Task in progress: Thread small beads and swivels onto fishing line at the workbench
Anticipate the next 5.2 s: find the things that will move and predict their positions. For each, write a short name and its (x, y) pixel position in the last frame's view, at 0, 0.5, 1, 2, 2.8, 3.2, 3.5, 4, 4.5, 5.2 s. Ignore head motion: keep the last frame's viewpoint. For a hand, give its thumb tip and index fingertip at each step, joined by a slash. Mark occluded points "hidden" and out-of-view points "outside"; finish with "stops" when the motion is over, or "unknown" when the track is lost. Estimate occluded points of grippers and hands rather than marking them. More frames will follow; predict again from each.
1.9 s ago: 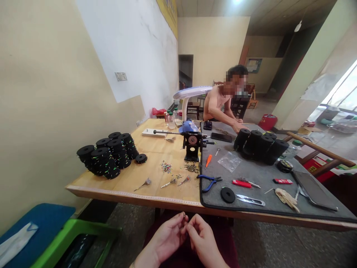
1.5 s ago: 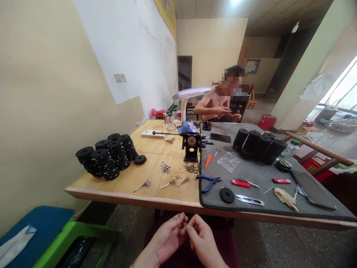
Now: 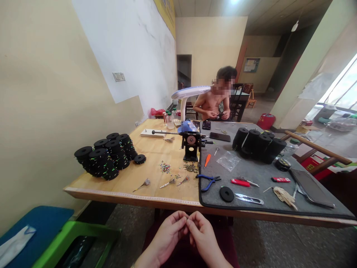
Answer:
bead threader bundle with white stem: (169, 182) (169, 182) (169, 182) (169, 182) (169, 182) (169, 182) (167, 184) (163, 187) (169, 195) (170, 219)
thin fishing line with beads: (187, 218) (185, 220) (187, 217) (200, 217) (186, 224) hidden hidden hidden hidden (184, 194)
left hand: (187, 218)/(187, 219) (186, 215)/(184, 219) (181, 202)/(178, 204) (200, 207)/(196, 214) (185, 214)/(183, 220) (169, 184)/(171, 178) (168, 181)/(172, 176) (167, 183)/(165, 185) (176, 189)/(173, 188) (175, 210)/(171, 212)
right hand: (186, 218)/(189, 226) (185, 219)/(188, 225) (193, 220)/(192, 225) (205, 215)/(199, 205) (186, 221)/(190, 231) (197, 211)/(199, 219) (197, 212)/(198, 219) (192, 212)/(195, 219) (178, 185)/(182, 190) (183, 187)/(185, 192)

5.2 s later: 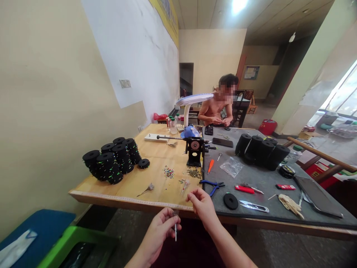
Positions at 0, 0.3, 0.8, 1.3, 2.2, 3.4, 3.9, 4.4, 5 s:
bead threader bundle with white stem: (175, 225) (186, 233) (190, 236) (194, 237) (188, 236) (187, 238) (187, 234) (184, 233) (173, 226)
thin fishing line with beads: (189, 199) hidden hidden hidden hidden hidden (194, 230) stops
left hand: (180, 215)/(175, 217) (190, 226)/(184, 231) (194, 232)/(186, 235) (194, 230)/(191, 227) (190, 227)/(187, 231) (193, 231)/(190, 236) (193, 235)/(192, 236) (193, 230)/(192, 234) (183, 219)/(183, 222)
right hand: (187, 193)/(189, 197) (188, 225)/(192, 231) (190, 228)/(191, 234) (191, 225)/(194, 232) (188, 236)/(194, 244) (190, 228)/(194, 234) (195, 224)/(200, 233) (192, 227)/(196, 235) (198, 234)/(200, 236)

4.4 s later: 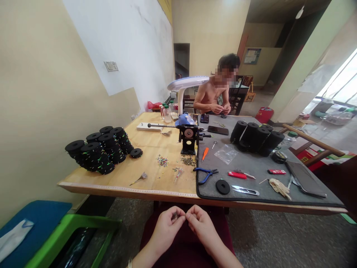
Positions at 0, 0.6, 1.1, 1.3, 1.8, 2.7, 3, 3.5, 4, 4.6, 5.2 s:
bead threader bundle with white stem: (176, 219) (164, 213) (172, 213) (174, 214) (180, 221) (182, 223) (182, 223) (185, 223) (182, 221) (180, 219) (178, 215)
left hand: (185, 215)/(185, 218) (176, 205)/(176, 207) (186, 210)/(184, 216) (186, 211)/(185, 217) (184, 212)/(180, 212) (188, 215)/(181, 218) (188, 217)/(181, 221) (188, 214)/(185, 212) (186, 211)/(184, 213) stops
right hand: (185, 213)/(189, 219) (191, 218)/(193, 220) (185, 217)/(187, 218) (183, 215)/(186, 219) (188, 210)/(191, 216) (185, 211)/(188, 218) (185, 213)/(187, 218) (186, 211)/(190, 217) (185, 213)/(190, 221) (184, 216)/(188, 224) (186, 212)/(189, 220)

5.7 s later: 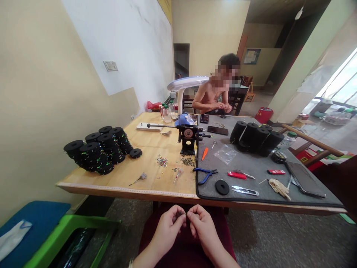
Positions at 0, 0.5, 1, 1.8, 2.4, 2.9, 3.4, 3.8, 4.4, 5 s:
bead threader bundle with white stem: (178, 218) (178, 218) (175, 219) (168, 223) (172, 214) (175, 199) (165, 190) (159, 175) stops
thin fishing line with beads: hidden hidden hidden hidden (186, 209) (187, 200) (191, 218) (197, 223) (195, 228) hidden
left hand: (187, 214)/(186, 218) (186, 220)/(185, 217) (186, 216)/(186, 220) (182, 215)/(181, 215) (185, 206)/(183, 213) (187, 197)/(184, 204) (176, 187)/(175, 193) (162, 178)/(164, 174) (149, 167)/(154, 163) (139, 177)/(143, 171)
right hand: (188, 210)/(190, 216) (189, 210)/(192, 215) (186, 212)/(189, 218) (189, 215)/(192, 220) (192, 206)/(188, 211) (184, 202)/(185, 203) (186, 201)/(190, 205) (192, 197)/(195, 202) (193, 199)/(195, 205) (191, 204)/(193, 209)

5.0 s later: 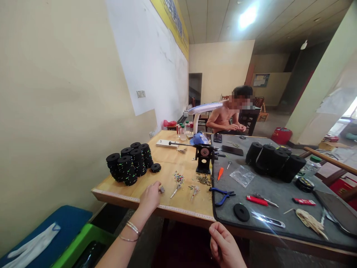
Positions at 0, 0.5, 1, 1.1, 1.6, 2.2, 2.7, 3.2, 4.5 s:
grey-tufted threader bundle: (161, 190) (192, 236) (197, 242) (198, 242) (195, 240) (191, 238) stops
left hand: (159, 191)/(162, 186) (198, 240)/(197, 239) (204, 244)/(203, 247) (205, 244)/(202, 247) (203, 241)/(201, 243) (196, 236)/(196, 241) (197, 237)/(196, 242) stops
right hand: (210, 225)/(211, 232) (201, 232)/(203, 240) (200, 234)/(203, 243) (199, 235)/(202, 244) (200, 235)/(204, 245) (198, 239)/(203, 251) (198, 239)/(203, 250) stops

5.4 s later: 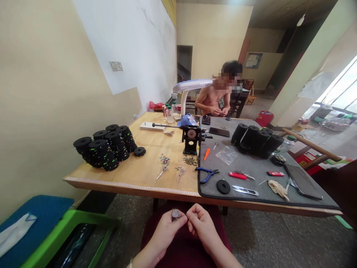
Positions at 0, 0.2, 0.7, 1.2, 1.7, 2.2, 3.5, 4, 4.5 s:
grey-tufted threader bundle: (175, 215) (174, 215) (169, 213) (171, 209) (155, 189) (145, 184) (140, 177) stops
silver thread snips: (245, 190) (245, 190) (245, 190) (245, 190) (245, 190) (245, 190) (251, 188) (200, 218) (200, 217)
thin fishing line with beads: hidden (184, 220) (187, 219) (190, 220) hidden hidden (198, 229) stops
right hand: (186, 210)/(189, 217) (185, 221)/(186, 224) (192, 219)/(190, 223) (195, 213)/(188, 214) (187, 204)/(192, 211) (192, 201)/(193, 208) (251, 191)/(250, 193) (202, 216)/(200, 227) (202, 215)/(203, 226)

